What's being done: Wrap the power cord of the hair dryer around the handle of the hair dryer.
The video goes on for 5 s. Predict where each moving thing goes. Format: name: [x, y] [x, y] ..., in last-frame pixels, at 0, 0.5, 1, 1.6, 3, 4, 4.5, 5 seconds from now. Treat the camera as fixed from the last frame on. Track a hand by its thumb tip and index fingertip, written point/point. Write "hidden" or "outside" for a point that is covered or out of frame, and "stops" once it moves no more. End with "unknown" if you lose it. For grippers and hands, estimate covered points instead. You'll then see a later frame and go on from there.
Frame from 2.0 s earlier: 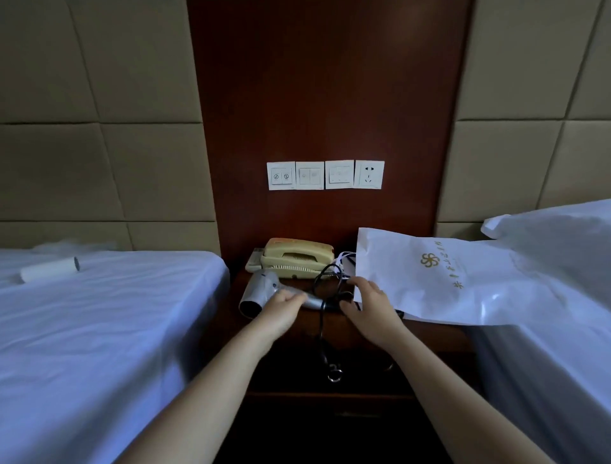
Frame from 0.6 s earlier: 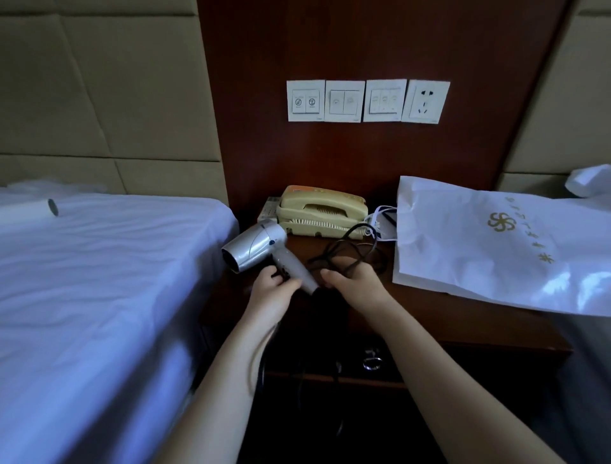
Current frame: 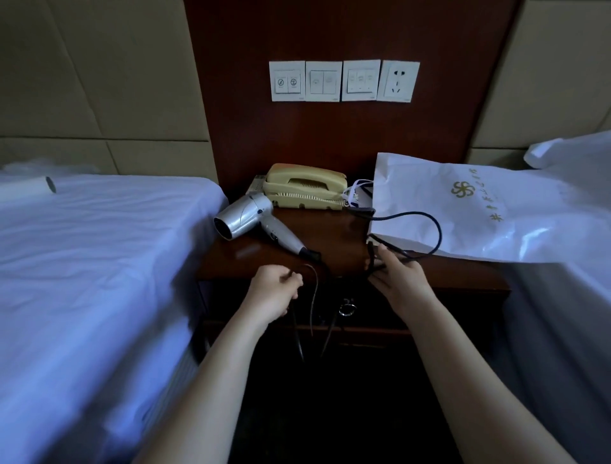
black power cord: [377, 254] [338, 278] [334, 282] [353, 262] [339, 204] [261, 231] [252, 235] [247, 243]
left hand: [298, 273]/[302, 290] [286, 250]/[295, 265] [262, 290]/[268, 309] [307, 246]/[317, 251] [343, 227]/[347, 231] [257, 216]/[269, 224] [238, 218]/[250, 221] [239, 223]/[251, 232]
right hand: [377, 245]/[369, 252] [344, 260]/[331, 263] [315, 295]/[324, 298] [329, 242]/[330, 264] [351, 183]/[333, 200] [283, 315]/[280, 324] [288, 300]/[296, 320] [383, 244]/[395, 264]

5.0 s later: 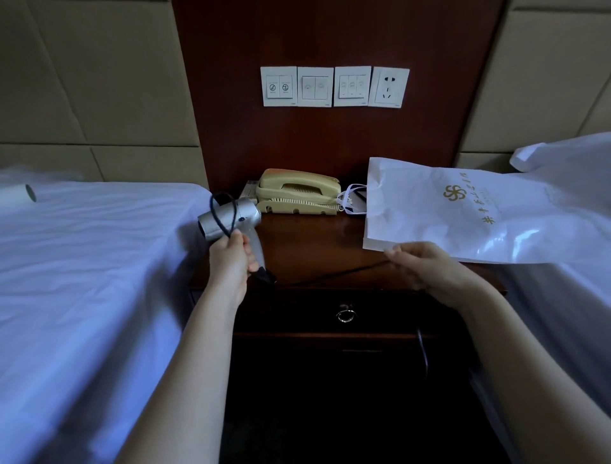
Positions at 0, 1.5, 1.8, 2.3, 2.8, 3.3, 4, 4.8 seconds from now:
black power cord: [243, 251] [248, 244] [244, 252] [231, 257] [277, 256] [299, 241] [295, 233] [262, 254]
left hand: [234, 230]/[248, 240] [250, 222]/[260, 240] [236, 229]/[250, 241] [225, 240]/[234, 250] [279, 240]/[282, 254] [320, 236]/[314, 259] [306, 232]/[306, 257] [268, 233]/[278, 240]
right hand: [382, 249]/[395, 269] [305, 219]/[296, 225] [281, 266]/[277, 283] [319, 303]/[342, 320] [350, 219]/[349, 242] [315, 196]/[306, 208] [343, 219]/[333, 208] [293, 308]/[290, 305]

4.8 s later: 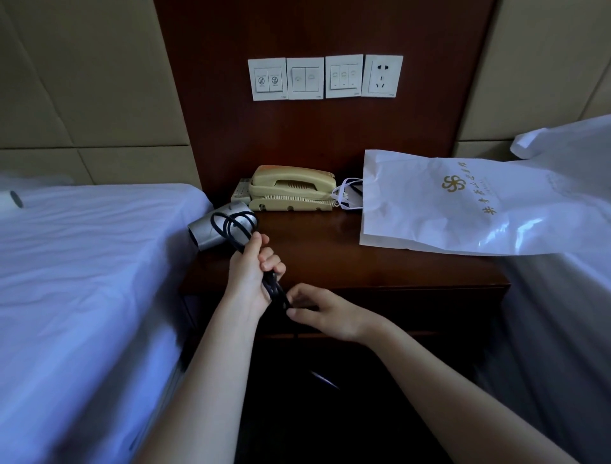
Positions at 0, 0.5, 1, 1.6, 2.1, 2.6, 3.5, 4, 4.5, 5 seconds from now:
silver hair dryer: [232, 228] [232, 228] [232, 228] [232, 228] [232, 228] [232, 228] [232, 228] [232, 228] [257, 208] [255, 225]
black power cord: [253, 255] [241, 260] [268, 254] [277, 246] [265, 245] [263, 244] [332, 239] [362, 247] [385, 221] [357, 224]
left hand: [259, 232]/[268, 239] [243, 245]/[244, 244] [271, 240]/[278, 254] [297, 240]/[298, 254] [273, 225]/[277, 246] [274, 229]/[281, 246] [265, 238]/[269, 249] [279, 251]/[240, 258] [254, 251]/[244, 247] [250, 257]/[254, 259]
right hand: [287, 310]/[284, 306] [307, 267]/[319, 287] [330, 212]/[329, 229] [279, 203]/[266, 202] [297, 259]/[284, 280] [320, 269]/[319, 289] [320, 229]/[328, 233] [350, 237]/[356, 249] [379, 222]/[386, 227] [352, 233]/[359, 225]

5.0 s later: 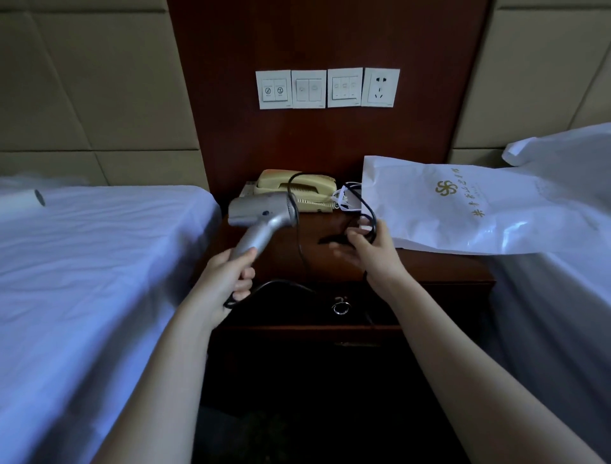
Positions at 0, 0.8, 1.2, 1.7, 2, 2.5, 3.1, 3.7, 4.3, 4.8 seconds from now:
silver hair dryer: [263, 219] [263, 204] [243, 204] [252, 197] [258, 193] [269, 185] [337, 257] [370, 292] [339, 228] [289, 199]
black power cord: [353, 222] [309, 242] [354, 235] [383, 211] [371, 229] [349, 260] [330, 201] [363, 204] [391, 251] [359, 245]
left hand: [256, 250]/[260, 253] [266, 225]/[271, 232] [234, 233]/[233, 236] unknown
right hand: [349, 231]/[355, 223] [294, 260]/[300, 266] [340, 238]/[361, 245] [372, 208]/[384, 218] unknown

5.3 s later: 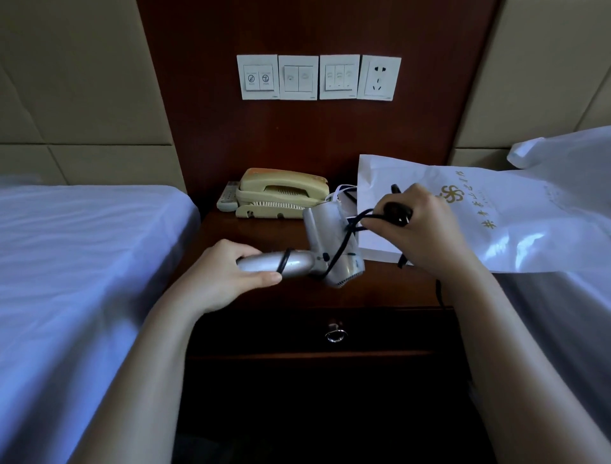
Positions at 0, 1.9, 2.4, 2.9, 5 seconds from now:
silver hair dryer: [321, 254] [358, 320] [322, 262] [319, 252] [275, 241]
black power cord: [374, 218] [361, 241] [369, 219] [381, 246] [298, 289]
left hand: [283, 276]/[272, 271] [262, 331]/[276, 318] [242, 308]/[249, 299] [234, 297]/[242, 300] [197, 292]/[209, 295]
right hand: [362, 217]/[375, 225] [375, 222]/[371, 230] [379, 252]/[376, 261] [419, 205]/[387, 197] [295, 279]/[283, 309]

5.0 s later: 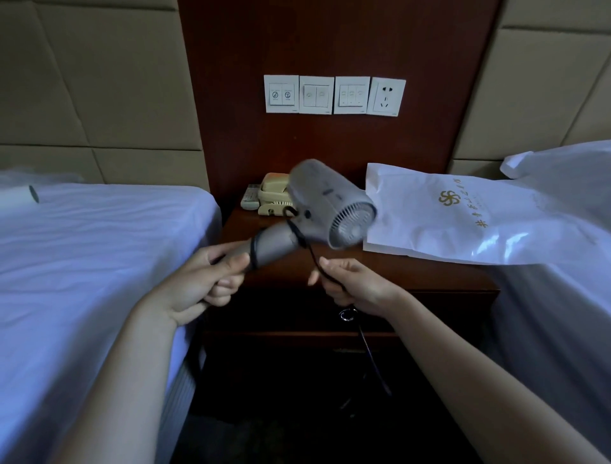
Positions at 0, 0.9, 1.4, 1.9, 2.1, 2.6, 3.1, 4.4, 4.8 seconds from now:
silver hair dryer: [311, 219] [280, 258] [330, 262] [301, 224] [288, 212] [277, 200] [251, 204] [299, 259] [297, 251]
black power cord: [320, 267] [304, 211] [320, 244] [286, 233] [279, 222] [274, 211] [247, 207] [301, 253] [295, 247]
left hand: [254, 253]/[258, 260] [233, 276]/[240, 265] [258, 285]/[256, 279] [231, 259]/[232, 269] [225, 254]/[236, 261] [233, 238]/[236, 248] [232, 237]/[232, 242] [258, 277]/[261, 264] [260, 271]/[259, 255]
right hand: [317, 260]/[309, 282] [317, 174]/[328, 209] [317, 178]/[333, 201] [331, 215]/[328, 220] [331, 206]/[340, 225] [333, 202]/[321, 250] [258, 255]/[292, 281] [303, 219]/[295, 227] [295, 219]/[292, 224]

